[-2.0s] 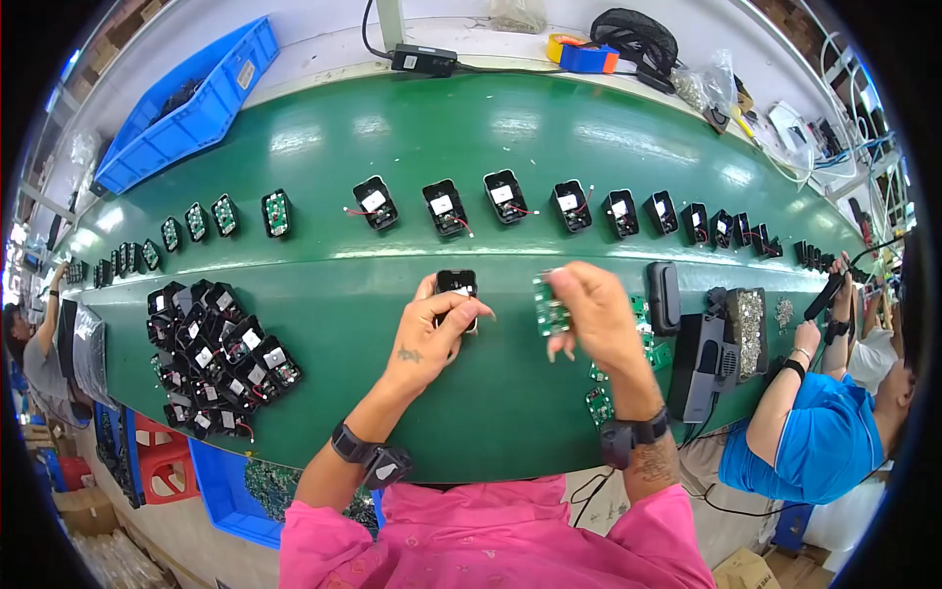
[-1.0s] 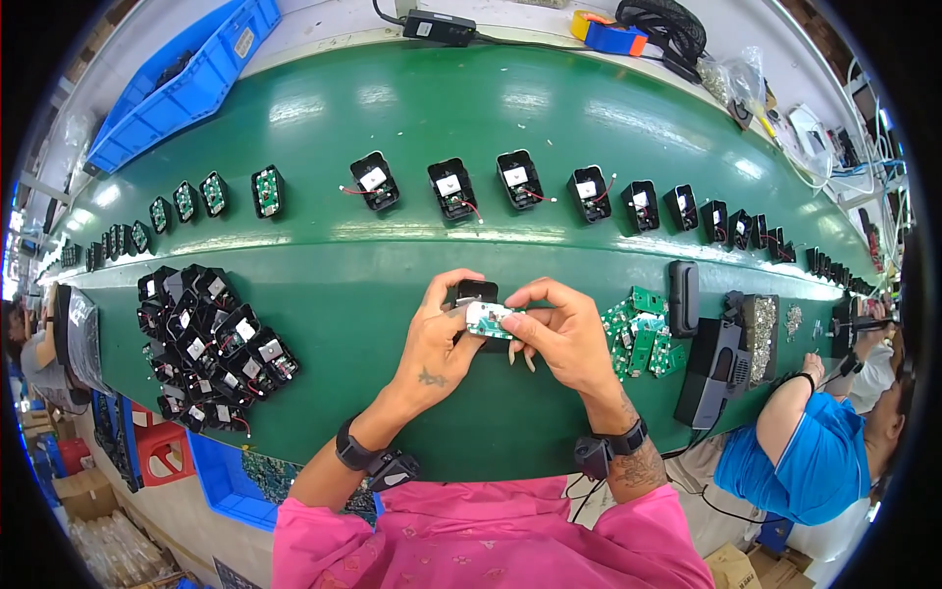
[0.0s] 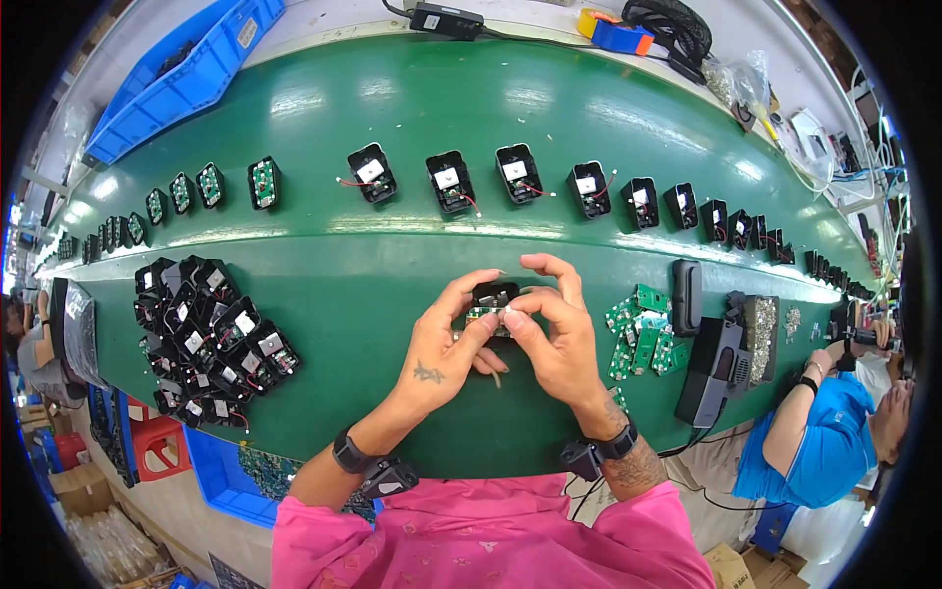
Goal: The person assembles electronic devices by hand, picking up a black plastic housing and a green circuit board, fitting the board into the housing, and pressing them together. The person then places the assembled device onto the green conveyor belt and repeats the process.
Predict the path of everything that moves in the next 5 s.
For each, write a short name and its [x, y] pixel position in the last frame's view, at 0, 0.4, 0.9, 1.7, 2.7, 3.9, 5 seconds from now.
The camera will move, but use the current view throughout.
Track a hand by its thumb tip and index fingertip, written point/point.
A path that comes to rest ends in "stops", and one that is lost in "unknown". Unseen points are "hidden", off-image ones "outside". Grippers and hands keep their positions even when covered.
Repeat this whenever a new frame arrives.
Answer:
black plastic housing: [495, 299] [480, 289] [482, 286] [496, 294] [452, 282] [488, 299] [484, 297]
green circuit board: [490, 317] [483, 315] [488, 307] [493, 320] [465, 300] [517, 333] [495, 317]
left hand: [494, 319]/[493, 276] [484, 322]/[469, 263] [479, 319]/[462, 263] [485, 330]/[491, 281] [473, 335]/[442, 255] [494, 338]/[493, 277] [474, 315]/[477, 255]
right hand: [506, 322]/[507, 315] [510, 313]/[512, 312] [503, 322]/[505, 319] [511, 330]/[513, 331] [495, 302]/[501, 307] [530, 311]/[524, 300] [509, 318]/[506, 332]

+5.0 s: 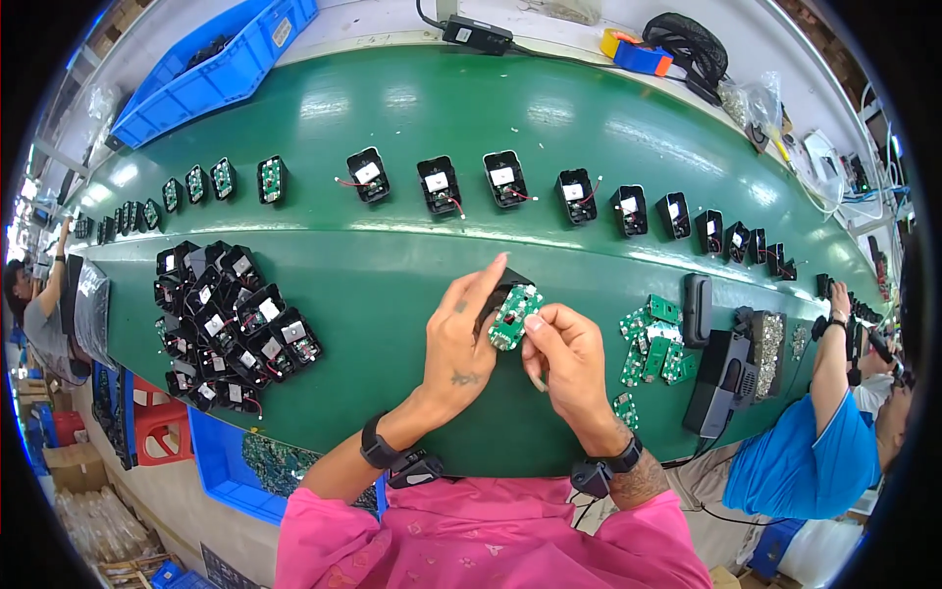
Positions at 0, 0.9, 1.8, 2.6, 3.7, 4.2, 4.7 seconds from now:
black plastic housing: [505, 297] [510, 306] [501, 307] [488, 310] [524, 311] [521, 308] [522, 300]
green circuit board: [515, 317] [509, 313] [506, 316] [487, 312] [522, 312] stops
left hand: [494, 314]/[501, 256] [506, 306]/[501, 284] [500, 303]/[501, 268] [480, 286]/[494, 284] [507, 312]/[502, 281] [505, 303]/[503, 276] [504, 296]/[502, 270]
right hand: [529, 318]/[524, 332] [525, 316]/[535, 311] [510, 347]/[518, 265] [506, 364]/[517, 274] [534, 313]/[538, 271] [523, 315]/[531, 277] [523, 306]/[529, 273]

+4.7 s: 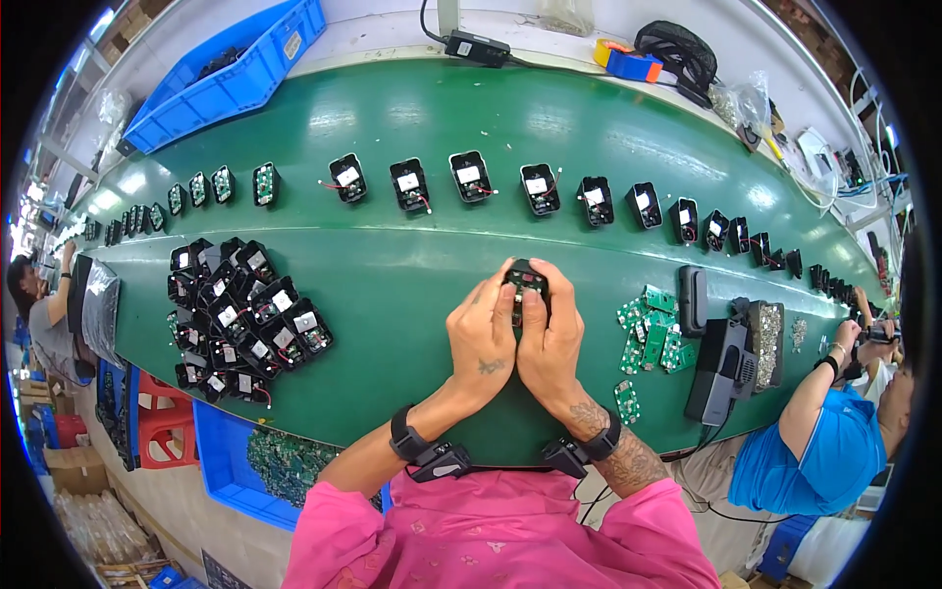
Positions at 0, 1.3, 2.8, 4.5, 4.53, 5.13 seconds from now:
black plastic housing: [527, 292] [262, 182] [308, 172] stops
green circuit board: [527, 293] hidden [306, 169] stops
black plastic housing: [347, 178] [340, 194] [493, 319] [489, 301] [489, 301] [511, 318]
green circuit board: [659, 299] hidden [637, 286] [523, 307] [523, 307] [527, 299]
left hand: [510, 286]/[508, 264] [255, 192]/[283, 194] [501, 347]/[497, 270] [503, 323]/[514, 312] [504, 324]/[514, 311] [528, 339]/[520, 284]
right hand: [528, 296]/[533, 265] [348, 223]/[350, 189] [658, 277]/[654, 273] [552, 301]/[541, 314] [552, 302]/[542, 314] [556, 299]/[550, 307]

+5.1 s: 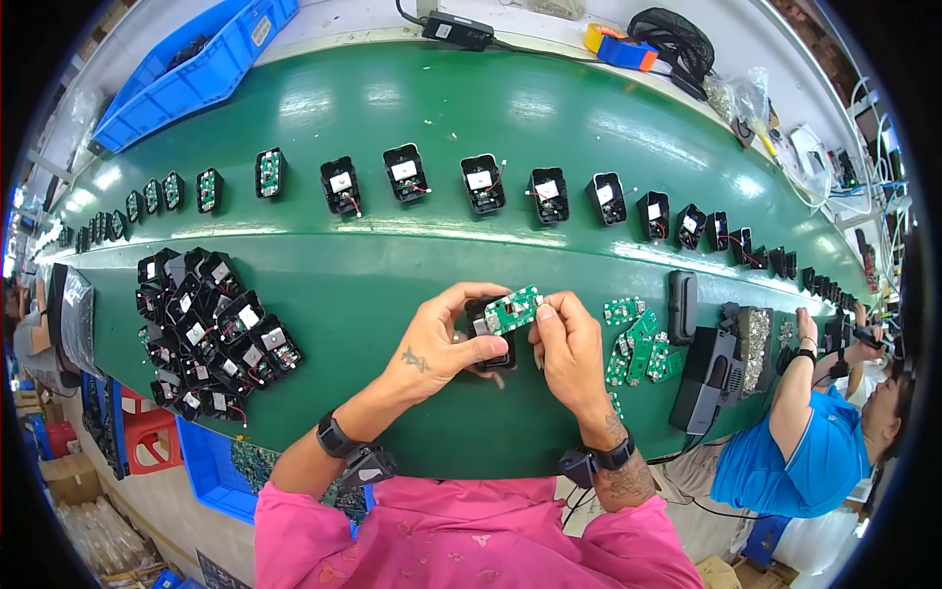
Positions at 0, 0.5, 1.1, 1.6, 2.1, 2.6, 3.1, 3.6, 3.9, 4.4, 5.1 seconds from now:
black plastic housing: [492, 333] [493, 312] [493, 306] [501, 313] [503, 316] [504, 302] [517, 314] [527, 314] stops
green circuit board: [509, 311] [497, 316] [504, 315] [508, 324] [513, 333] [517, 311] [540, 318] [528, 332] stops
left hand: [510, 355]/[501, 291] [503, 335]/[500, 277] [498, 330]/[500, 277] [500, 336]/[513, 282] [491, 341]/[523, 289] [508, 329]/[501, 269] [514, 345]/[518, 287] [497, 325]/[519, 270] [516, 320]/[518, 277] [521, 318]/[526, 277] [516, 312]/[523, 275]
right hand: [540, 308]/[534, 315] [534, 317]/[534, 306] [523, 327]/[524, 322] [521, 340]/[524, 337] [522, 343]/[525, 340] [537, 317]/[543, 319] [539, 324]/[539, 328] [531, 328]/[539, 338] [530, 323]/[540, 326] [540, 314]/[539, 279] [527, 312]/[531, 276]

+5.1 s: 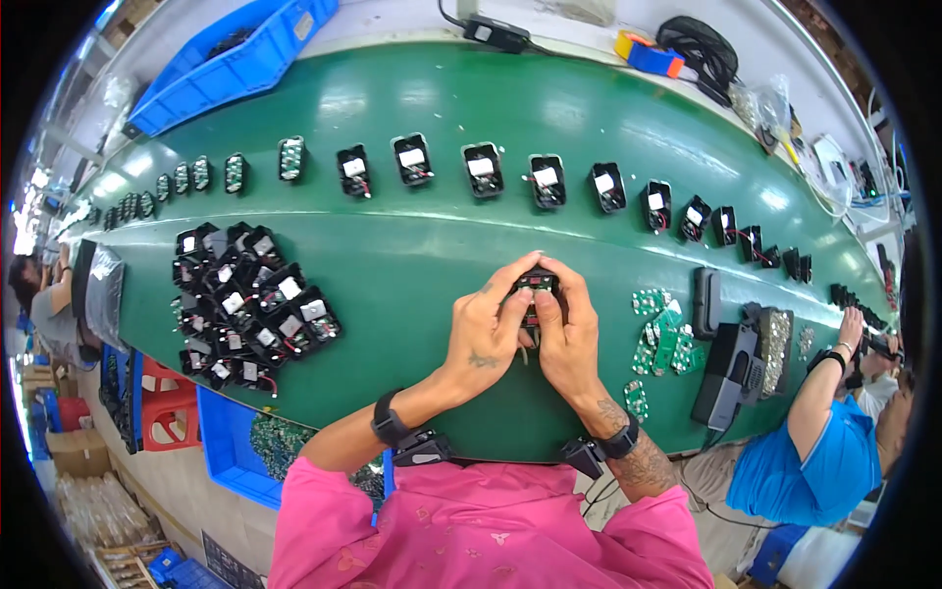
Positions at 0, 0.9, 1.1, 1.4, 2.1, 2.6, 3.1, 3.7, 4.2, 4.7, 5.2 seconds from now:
black plastic housing: [537, 296] [305, 161] stops
green circuit board: [536, 300] [364, 196] [335, 180] [300, 161] stops
black plastic housing: [353, 171] [339, 180] [355, 174] [381, 174] hidden hidden hidden [284, 247] stops
black plastic housing: [412, 159] [412, 159] [412, 159] [412, 159] [352, 185] [330, 234] [323, 240] [314, 246] stops
black plastic housing: [483, 169] [483, 169] [483, 169] [483, 169] [469, 161] [350, 293] hidden hidden [337, 344] stops
black plastic housing: [546, 181] [546, 181] [546, 181] [546, 181] [506, 151] [373, 260] [360, 276] [345, 296] stops
black plastic housing: [606, 187] [606, 187] [606, 187] [606, 187] [606, 187] [606, 187] [606, 187] [588, 185] [533, 213] [489, 245] [515, 267]
green circuit board: [651, 302] [651, 302] [651, 302] [651, 302] [651, 302] [651, 302] [651, 302] [633, 290] [591, 281] [571, 277] [535, 288]
left hand: [526, 292]/[535, 258] [336, 186]/[348, 128] [358, 194]/[354, 136] [395, 195]/[406, 125] [384, 219]/[386, 171] [337, 227]/[339, 196] [351, 231]/[350, 220] [586, 218]/[575, 147] [565, 238]/[558, 182] [511, 261]/[522, 265] [517, 299]/[532, 291]
right hand: [538, 293]/[543, 260] [611, 291]/[636, 262] [639, 314]/[665, 281] [588, 289]/[622, 241] [471, 184]/[486, 152] [370, 310]/[363, 257] [340, 349]/[348, 266] [623, 304]/[656, 272] [597, 290]/[614, 266] [559, 278]/[571, 247] [550, 281]/[555, 261]

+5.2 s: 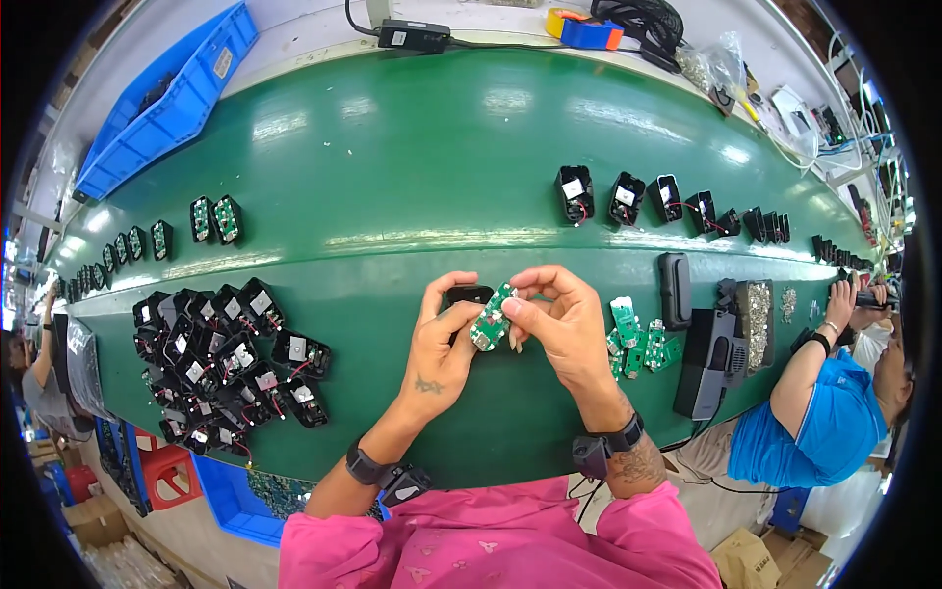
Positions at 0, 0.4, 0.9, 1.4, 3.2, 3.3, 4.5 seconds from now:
black plastic housing: [467, 302] [473, 302] [492, 313] [478, 293] [474, 306] [473, 305] [487, 308]
left hand: [478, 324]/[493, 314] [487, 334]/[472, 262] [494, 335]/[488, 274] [469, 326]/[475, 265] [488, 336]/[489, 272] [488, 335]/[489, 270] [476, 322]/[481, 276]
right hand: [509, 304]/[512, 279] [499, 310]/[505, 285] [491, 324]/[485, 311] [493, 332]/[498, 326] [522, 305]/[527, 303] [519, 307]/[525, 304] [499, 312]/[525, 336]

